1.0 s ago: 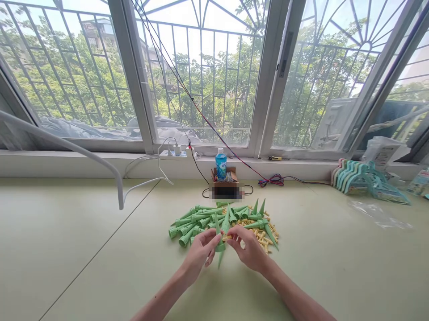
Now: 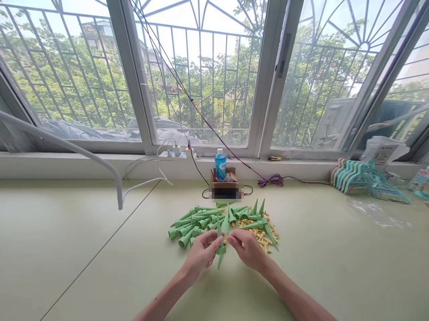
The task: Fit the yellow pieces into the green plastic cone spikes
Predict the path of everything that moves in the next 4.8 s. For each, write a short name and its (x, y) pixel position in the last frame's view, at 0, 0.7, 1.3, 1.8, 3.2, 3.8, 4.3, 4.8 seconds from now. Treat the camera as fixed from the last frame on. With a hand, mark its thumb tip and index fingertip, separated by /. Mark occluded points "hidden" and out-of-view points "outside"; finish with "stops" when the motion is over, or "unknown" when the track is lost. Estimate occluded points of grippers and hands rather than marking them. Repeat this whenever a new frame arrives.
right hand: (228, 237)/(234, 249) (228, 239)/(227, 241) (228, 239)/(226, 238) (229, 238)/(231, 246) (228, 241)/(229, 242) (228, 237)/(236, 249) (228, 241)/(229, 244) (228, 238)/(236, 251)

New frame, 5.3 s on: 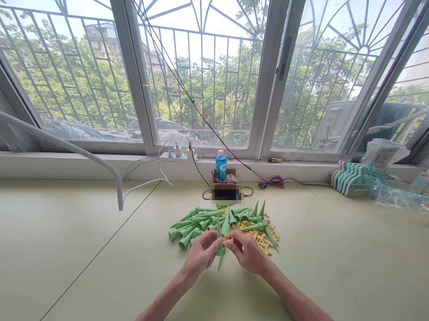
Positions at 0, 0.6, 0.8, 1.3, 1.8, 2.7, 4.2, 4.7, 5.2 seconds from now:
right hand: (228, 243)/(228, 245) (229, 241)/(238, 252) (228, 241)/(234, 251) (228, 242)/(231, 248) (228, 242)/(232, 249) (228, 242)/(230, 250) stops

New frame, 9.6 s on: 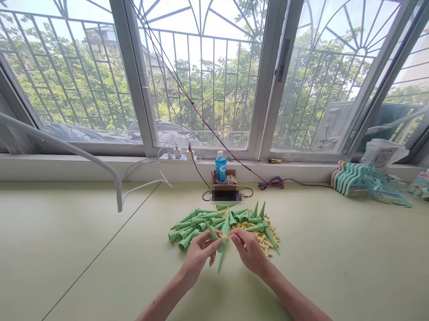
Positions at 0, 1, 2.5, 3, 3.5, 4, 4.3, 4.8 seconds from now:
green plastic cone spike: (216, 237) (218, 235) (218, 245) (218, 244) (224, 252) (227, 256) (230, 254) (236, 238)
small yellow plastic piece: (225, 238) (220, 241) (222, 249) (223, 247) hidden hidden hidden hidden
left hand: (223, 238)/(223, 237) (221, 236)/(225, 223) (221, 238)/(224, 244) (221, 236)/(222, 242) (226, 242)/(228, 240) (231, 256)/(230, 257) (231, 255)/(230, 249) (224, 244)/(224, 240)
right hand: (233, 235)/(231, 242) (224, 250)/(228, 249) (220, 262)/(225, 267) (220, 259)/(224, 263) (236, 234)/(230, 237) (228, 246)/(228, 250) (232, 240)/(232, 249) (240, 228)/(237, 233)

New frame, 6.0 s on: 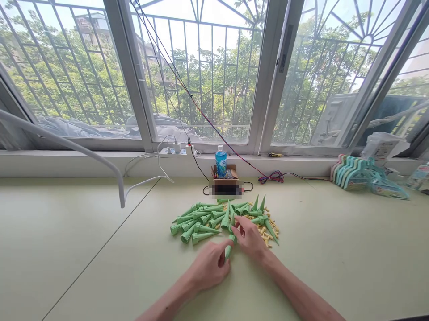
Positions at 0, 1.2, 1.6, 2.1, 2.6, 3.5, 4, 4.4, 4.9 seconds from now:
green plastic cone spike: (228, 251) (225, 232) (224, 228) (224, 230) stops
left hand: (225, 263)/(235, 253) (210, 221)/(211, 221) (222, 228)/(224, 225) (225, 232)/(226, 229) (223, 228)/(226, 228) (225, 230)/(228, 232) stops
right hand: (234, 228)/(231, 219) (228, 238)/(223, 227) (227, 237)/(227, 224) (223, 243)/(222, 227) (247, 215)/(243, 213) (241, 220)/(238, 226) (240, 220)/(238, 225) (240, 221)/(238, 224) (238, 220)/(236, 216)

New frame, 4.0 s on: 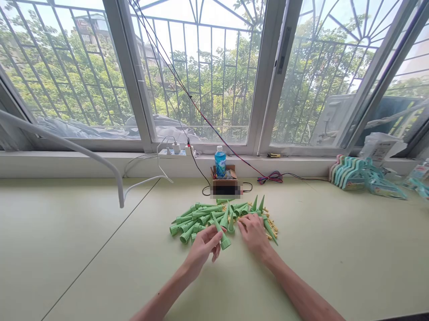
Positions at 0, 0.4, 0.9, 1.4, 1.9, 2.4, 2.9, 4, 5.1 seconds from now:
green plastic cone spike: (221, 234) (222, 234) (221, 233) (215, 227) (216, 227) (217, 229) (219, 231) stops
small yellow plastic piece: hidden hidden (237, 219) (230, 230) (225, 229) (223, 231) (225, 231) stops
left hand: (225, 232)/(227, 233) (224, 232)/(228, 233) (224, 231)/(227, 232) (218, 226)/(216, 228) (218, 228)/(218, 224) (219, 230)/(219, 225) (221, 233)/(222, 228) stops
right hand: (240, 221)/(237, 225) (239, 222)/(237, 224) (237, 220)/(236, 217) (231, 234)/(231, 226) (229, 234)/(223, 230) (229, 234)/(218, 230) (230, 232)/(221, 227) (227, 235)/(223, 230) (229, 232)/(230, 241)

